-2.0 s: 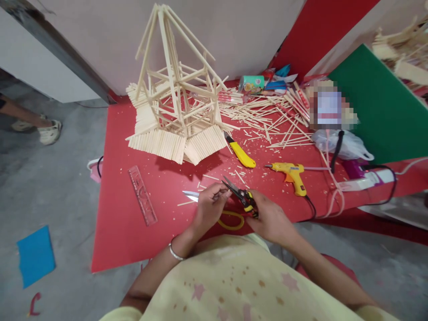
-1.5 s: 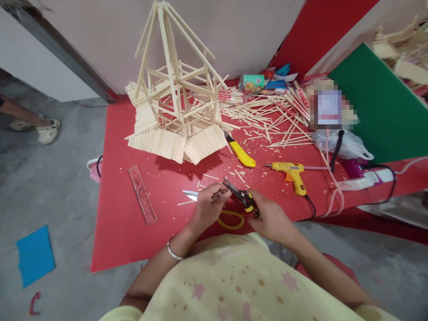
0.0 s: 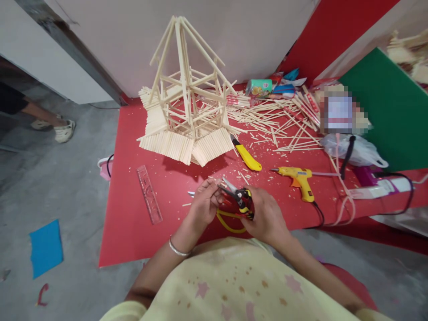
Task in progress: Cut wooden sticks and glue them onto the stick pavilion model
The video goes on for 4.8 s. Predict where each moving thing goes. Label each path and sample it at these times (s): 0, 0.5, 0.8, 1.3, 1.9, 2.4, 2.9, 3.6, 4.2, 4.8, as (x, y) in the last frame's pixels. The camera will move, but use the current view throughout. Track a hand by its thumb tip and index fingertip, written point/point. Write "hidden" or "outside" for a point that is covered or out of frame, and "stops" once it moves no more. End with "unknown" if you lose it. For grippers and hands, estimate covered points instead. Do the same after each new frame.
black and yellow snips: (243, 200) (240, 198) (249, 197) (265, 193) stops
scissors with red and yellow handles: (226, 216) (226, 216) (226, 216) (222, 211) (237, 203) (229, 195) (227, 195) (227, 195) (229, 194) (227, 204)
short wooden stick: (221, 187) (221, 189) (219, 191) (212, 186) (203, 185) (204, 185) (202, 185) (202, 185) (199, 188) (207, 188)
left hand: (220, 181)/(217, 184) (224, 185)/(220, 189) (217, 180)/(213, 183) (210, 185)/(203, 183) (200, 184)/(195, 181) (205, 184)/(199, 180) (204, 184)/(199, 181) (203, 183)/(198, 183) (197, 184)/(194, 185) (205, 183)/(205, 187)
right hand: (245, 213)/(245, 187) (242, 211)/(241, 187) (251, 208)/(252, 186) (239, 218)/(226, 203) (234, 210)/(239, 188) (223, 201)/(224, 178) (223, 202)/(223, 181) (224, 205)/(224, 182) (228, 200)/(229, 184) (215, 195)/(209, 193)

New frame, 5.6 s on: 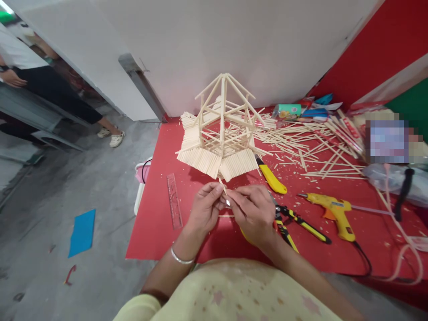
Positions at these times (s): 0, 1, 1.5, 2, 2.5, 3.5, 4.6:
black and yellow snips: (288, 218) (288, 218) (288, 218) (283, 218) (290, 225) (257, 214) (268, 225)
short wooden stick: (222, 185) (224, 179) (223, 188) (235, 201) (241, 207) (241, 209) (245, 215)
left hand: (223, 186)/(222, 189) (223, 180)/(218, 182) (225, 190)/(224, 190) (236, 204)/(235, 204) (243, 209)/(241, 208) (243, 208)/(242, 211) (249, 217)/(248, 218)
right hand: (232, 197)/(226, 190) (229, 189)/(228, 180) (230, 200)/(227, 195) (277, 233)/(281, 214) (298, 242)/(300, 215) (269, 230)/(263, 206) (279, 240)/(273, 216)

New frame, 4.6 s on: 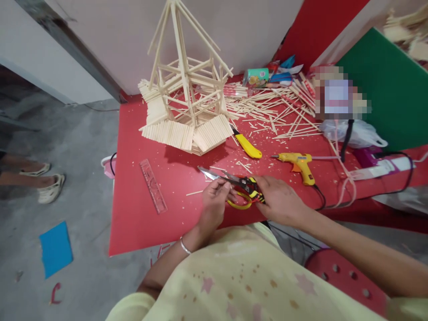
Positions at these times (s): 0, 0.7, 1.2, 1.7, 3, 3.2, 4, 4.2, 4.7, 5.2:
black and yellow snips: (248, 187) (244, 191) (260, 178) (260, 183) stops
scissors with red and yellow handles: (231, 193) (231, 193) (231, 193) (231, 193) (231, 193) (231, 193) (231, 193) (231, 193) (231, 193) (225, 181)
short wooden stick: (227, 183) (228, 185) (223, 178) (206, 168) (200, 149) (199, 149) (200, 157) (209, 166) (226, 172) (204, 174)
left hand: (231, 183)/(230, 185) (229, 187)/(231, 191) (226, 181)/(222, 184) (211, 168)/(208, 176) (199, 160)/(198, 151) (199, 160)/(198, 151) (201, 163)/(203, 168) (213, 166)/(212, 169) (228, 172)/(225, 173) (205, 175)/(205, 175)
right hand: (259, 198)/(252, 179) (257, 201)/(250, 189) (257, 188)/(264, 175) (219, 178)/(212, 176) (206, 158)/(203, 149) (206, 157)/(203, 149) (209, 168)/(207, 162) (220, 180)/(216, 174) (251, 152)/(251, 144) (241, 194)/(231, 181)

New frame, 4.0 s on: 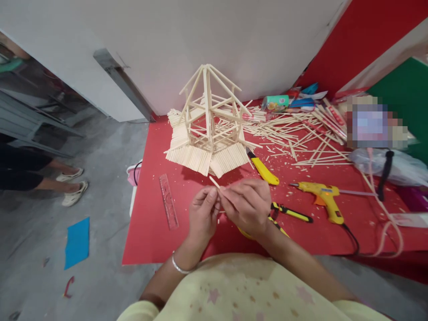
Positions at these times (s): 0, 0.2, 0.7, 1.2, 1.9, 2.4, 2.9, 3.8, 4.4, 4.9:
scissors with red and yellow handles: (242, 229) (242, 229) (242, 229) (237, 212) (208, 224) (208, 223) (212, 227) (211, 215) stops
short wooden stick: (215, 183) (222, 191) (239, 200) (217, 197) (198, 202) (203, 206) (207, 212) (206, 204) stops
left hand: (215, 190)/(216, 193) (226, 193)/(225, 195) (241, 200)/(238, 199) (218, 199)/(218, 198) (199, 204)/(199, 203) (208, 208)/(207, 211) (210, 213)/(211, 216) (209, 206)/(208, 211) stops
right hand: (223, 194)/(221, 190) (233, 207)/(229, 201) (267, 180)/(267, 170) (253, 221)/(244, 206) (220, 223)/(220, 203) (219, 226)/(220, 205) (221, 233)/(222, 219) (222, 228)/(222, 207) stops

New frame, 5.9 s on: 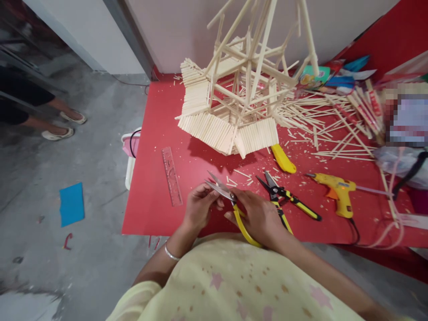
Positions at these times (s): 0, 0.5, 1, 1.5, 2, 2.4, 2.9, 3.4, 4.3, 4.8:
scissors with red and yellow handles: (235, 203) (235, 204) (235, 204) (239, 205) (241, 205) (244, 206) (245, 206) (250, 202) stops
short wooden stick: (217, 186) (217, 187) (217, 188) (216, 191) (218, 191) (219, 191) (220, 192) (220, 192) (233, 183) (239, 162)
left hand: (222, 190)/(218, 193) (221, 189)/(217, 193) (221, 190)/(218, 192) (221, 196)/(224, 195) (220, 196)/(219, 195) (220, 196)/(221, 197) (218, 197)/(221, 198) (218, 194)/(218, 194) (237, 180)/(228, 180) (234, 168)/(231, 164)
right hand: (229, 211)/(231, 190) (229, 211)/(230, 195) (230, 211)/(231, 194) (232, 215)/(233, 195) (235, 213)/(235, 194) (237, 217)/(236, 194) (239, 218)/(238, 195) (244, 205)/(245, 189) (240, 197)/(237, 191) (245, 179)/(245, 173)

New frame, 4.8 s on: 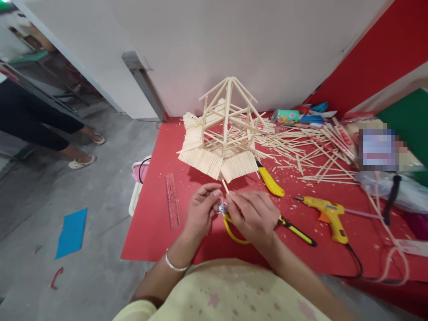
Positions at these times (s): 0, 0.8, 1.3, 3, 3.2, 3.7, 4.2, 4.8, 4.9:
short wooden stick: (225, 185) (224, 177) (224, 178) (232, 193) (221, 188) (221, 182) stops
yellow hot glue gun: (328, 212) (328, 212) (328, 212) (328, 210) (321, 200) (275, 162) (260, 161) stops
left hand: (221, 191)/(220, 188) (223, 183)/(223, 187) (222, 182)/(222, 189) (235, 200)/(233, 197) (226, 196)/(226, 196) (223, 189)/(224, 194) stops
right hand: (231, 200)/(229, 195) (230, 189)/(228, 182) (229, 189)/(228, 182) (324, 223)/(332, 227) (317, 212)/(325, 207) (260, 177)/(282, 170) (260, 173)/(272, 167) stops

